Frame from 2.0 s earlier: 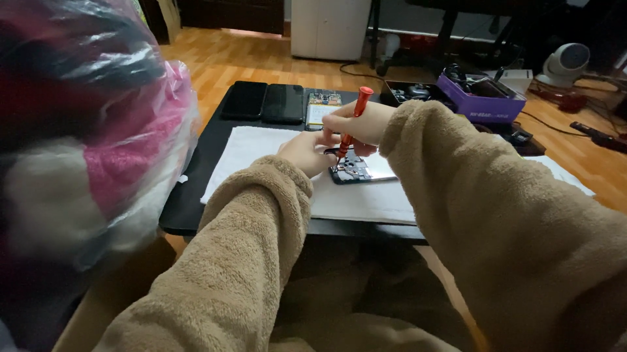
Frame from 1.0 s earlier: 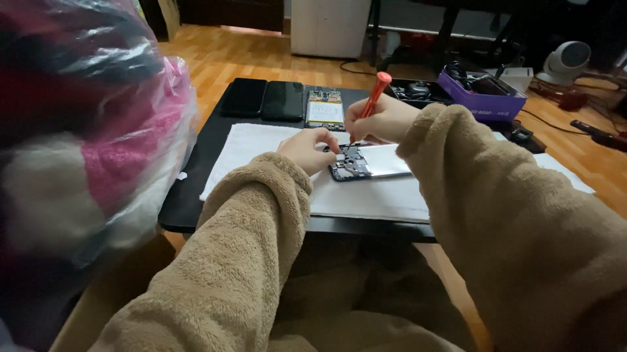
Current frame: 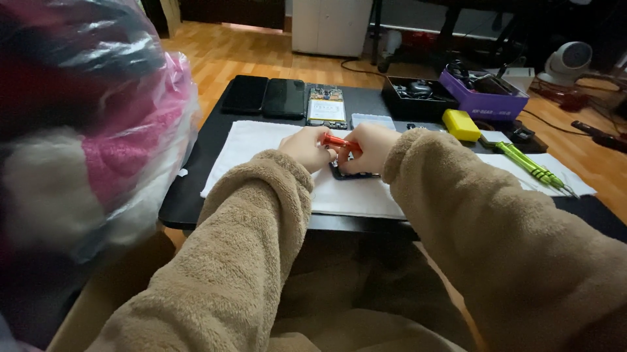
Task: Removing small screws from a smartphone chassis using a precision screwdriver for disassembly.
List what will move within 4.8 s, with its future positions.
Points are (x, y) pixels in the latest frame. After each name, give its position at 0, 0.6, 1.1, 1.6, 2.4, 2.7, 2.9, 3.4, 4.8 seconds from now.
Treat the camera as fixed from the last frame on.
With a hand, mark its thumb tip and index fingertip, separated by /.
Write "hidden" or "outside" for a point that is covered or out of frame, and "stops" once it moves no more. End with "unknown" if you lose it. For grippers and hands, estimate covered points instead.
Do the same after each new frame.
red precision screwdriver: (343, 144) (340, 147) (401, 116) (403, 116) (385, 116) (387, 117) (396, 117) (402, 129) (380, 134)
black phone chassis frame: (366, 170) (345, 169) (389, 164) stops
left hand: (334, 158)/(335, 152) (334, 158)/(335, 149) (358, 124)/(364, 122) (375, 130)/(375, 126) (375, 125)/(369, 125) (376, 122)/(372, 124) (373, 121)/(372, 126) stops
right hand: (343, 172)/(341, 165) (342, 171)/(343, 167) (387, 140)/(388, 137) (393, 136)/(393, 135) (379, 133)/(382, 132) (383, 133)/(384, 133) (390, 130)/(386, 130) (395, 146)/(389, 139) (385, 139)/(382, 138)

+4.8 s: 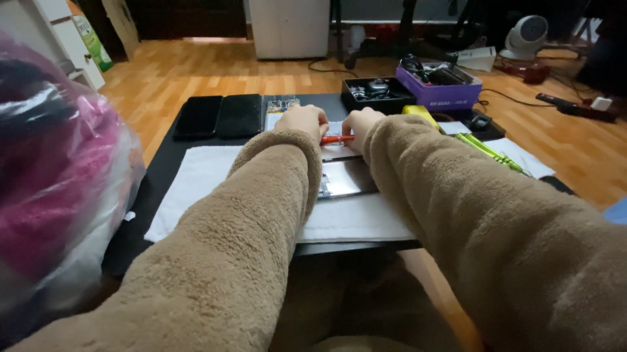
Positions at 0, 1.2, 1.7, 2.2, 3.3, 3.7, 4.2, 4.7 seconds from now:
red precision screwdriver: (341, 139) (352, 131) (353, 129) (348, 134) (336, 124) (338, 125) (405, 140) (408, 90)
left hand: (327, 127)/(329, 129) (325, 126)/(327, 126) (324, 125)/(327, 125) (324, 126)/(328, 128) (322, 129)/(328, 123) (323, 131)/(329, 124) (315, 136)/(332, 137) (244, 131)/(269, 131)
right hand: (346, 143)/(343, 142) (352, 145)/(359, 138) (354, 144)/(354, 137) (347, 143)/(348, 138) (340, 129)/(340, 127) (338, 132)/(338, 127) (396, 148)/(389, 160) (377, 84)/(375, 114)

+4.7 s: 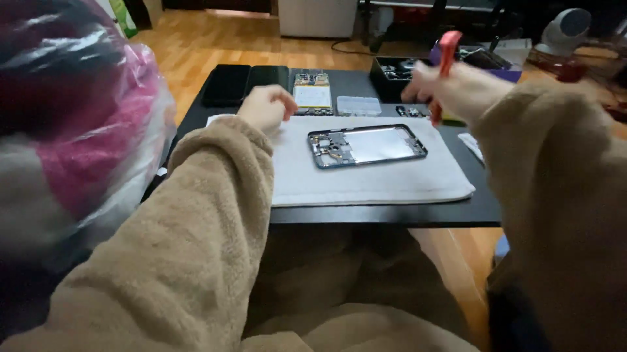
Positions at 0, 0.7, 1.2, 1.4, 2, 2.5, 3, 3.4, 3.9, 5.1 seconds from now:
red precision screwdriver: (443, 78) (357, 122) (356, 123) (356, 123) (358, 122) (360, 119) (336, 122) (337, 115) (439, 103) (439, 93)
black phone chassis frame: (367, 146) (346, 157) (349, 159) (349, 158) (350, 159) (341, 159) (341, 159) (341, 159) (341, 159) (360, 155)
tiny metal phone component: hidden hidden hidden hidden hidden (321, 142) (316, 134) (313, 126) (410, 106) hidden
left hand: (271, 111)/(295, 112) (315, 143)/(317, 138) (318, 148)/(321, 138) (319, 151)/(320, 145) (317, 152)/(322, 150) (324, 157)/(319, 149) (321, 140)/(314, 129) (317, 139)/(310, 128) (320, 129)/(309, 127) (336, 168)/(324, 136)
right hand: (412, 69)/(404, 101) (329, 119)/(341, 135) (326, 121)/(333, 138) (330, 118)/(335, 136) (331, 117)/(333, 135) (336, 112)/(337, 130) (311, 127)/(310, 126) (318, 134)/(316, 121) (424, 112)/(415, 99) (421, 99)/(422, 95)

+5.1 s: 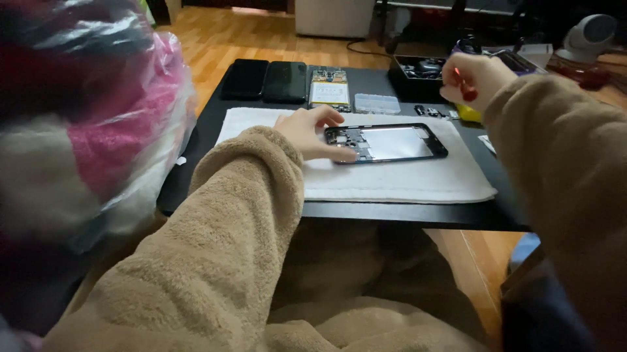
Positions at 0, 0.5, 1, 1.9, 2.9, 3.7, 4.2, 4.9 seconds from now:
red precision screwdriver: (464, 86) (419, 123) (439, 100) (415, 79) (427, 101) (428, 100) (426, 100) (420, 94)
black phone chassis frame: (384, 143) (381, 133) (378, 114) (355, 73) (389, 91) (387, 91) (386, 91) (380, 89)
phone body with exposed battery and circuit board: (329, 89) (329, 89) (329, 89) (329, 89) (363, 73) (352, 69) (357, 61) (330, 51)
left hand: (355, 157)/(343, 125) (350, 160)/(350, 96) (331, 118)/(323, 84) (307, 79)/(305, 75) (357, 111)/(330, 86) (350, 101)/(349, 95) (339, 106)/(342, 88) (312, 87)/(304, 70)
right hand: (445, 92)/(447, 87) (422, 144)/(407, 119) (438, 103)/(420, 88) (399, 87)/(415, 70) (414, 99)/(427, 97) (414, 97)/(429, 94) (412, 99)/(428, 95) (406, 99)/(423, 91)

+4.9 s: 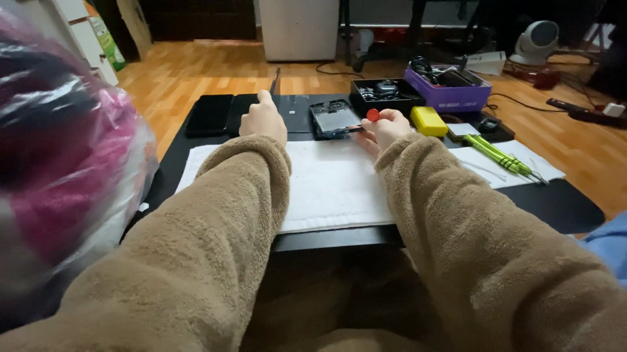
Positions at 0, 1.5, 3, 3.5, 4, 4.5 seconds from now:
red precision screwdriver: (376, 116) (335, 114) (325, 125) (322, 123) (293, 130) (294, 133)
black phone chassis frame: (335, 117) (297, 115) (291, 112) (285, 118) (276, 118) (273, 118)
phone body with exposed battery and circuit board: (273, 93) (198, 118) (205, 125) (194, 130) (182, 129) (185, 128)
left hand: (273, 118)/(264, 103) (209, 124)/(199, 112) (224, 126)/(221, 113) (223, 125)/(219, 111) (214, 122)/(208, 111) (215, 123)/(209, 112)
right hand: (364, 122)/(379, 113) (327, 134)/(334, 109) (334, 129)/(318, 121) (328, 126)/(317, 120) (302, 129)/(287, 126) (306, 129)/(288, 130)

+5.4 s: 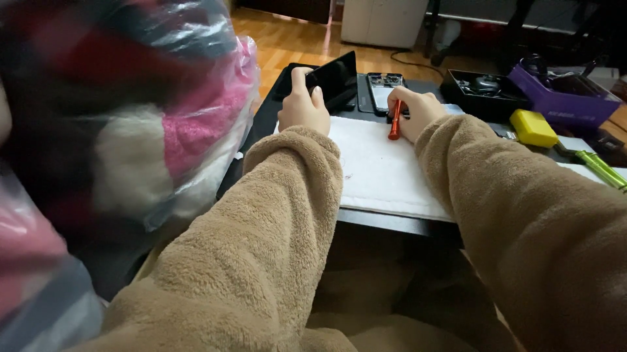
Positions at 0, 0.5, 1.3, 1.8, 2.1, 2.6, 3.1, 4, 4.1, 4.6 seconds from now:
red precision screwdriver: (397, 116) (395, 114) (500, 75) (532, 124) (539, 150) (525, 152) (591, 39) (498, 113) (508, 111) (502, 120)
black phone chassis frame: (386, 93) (386, 93) (407, 94) stops
phone body with exposed battery and circuit board: (329, 83) (330, 83) (389, 86) (420, 124) (426, 135) (417, 152) (433, 152) (433, 158) stops
left hand: (314, 90)/(311, 76) (313, 91)/(311, 79) (356, 95)/(363, 78) (393, 119)/(404, 112) (400, 125)/(392, 124) (399, 153)/(394, 121) (453, 172)/(439, 124) (456, 180)/(443, 127) (459, 177)/(441, 130) (426, 150)/(433, 141)
right hand: (397, 118)/(389, 107) (403, 114)/(389, 110) (480, 53)/(468, 72) (476, 133)/(496, 125) (476, 152)/(500, 140) (475, 153)/(488, 142) (565, 37)/(537, 47) (482, 101)/(482, 111) (495, 97)/(492, 110) (481, 112)/(487, 119)

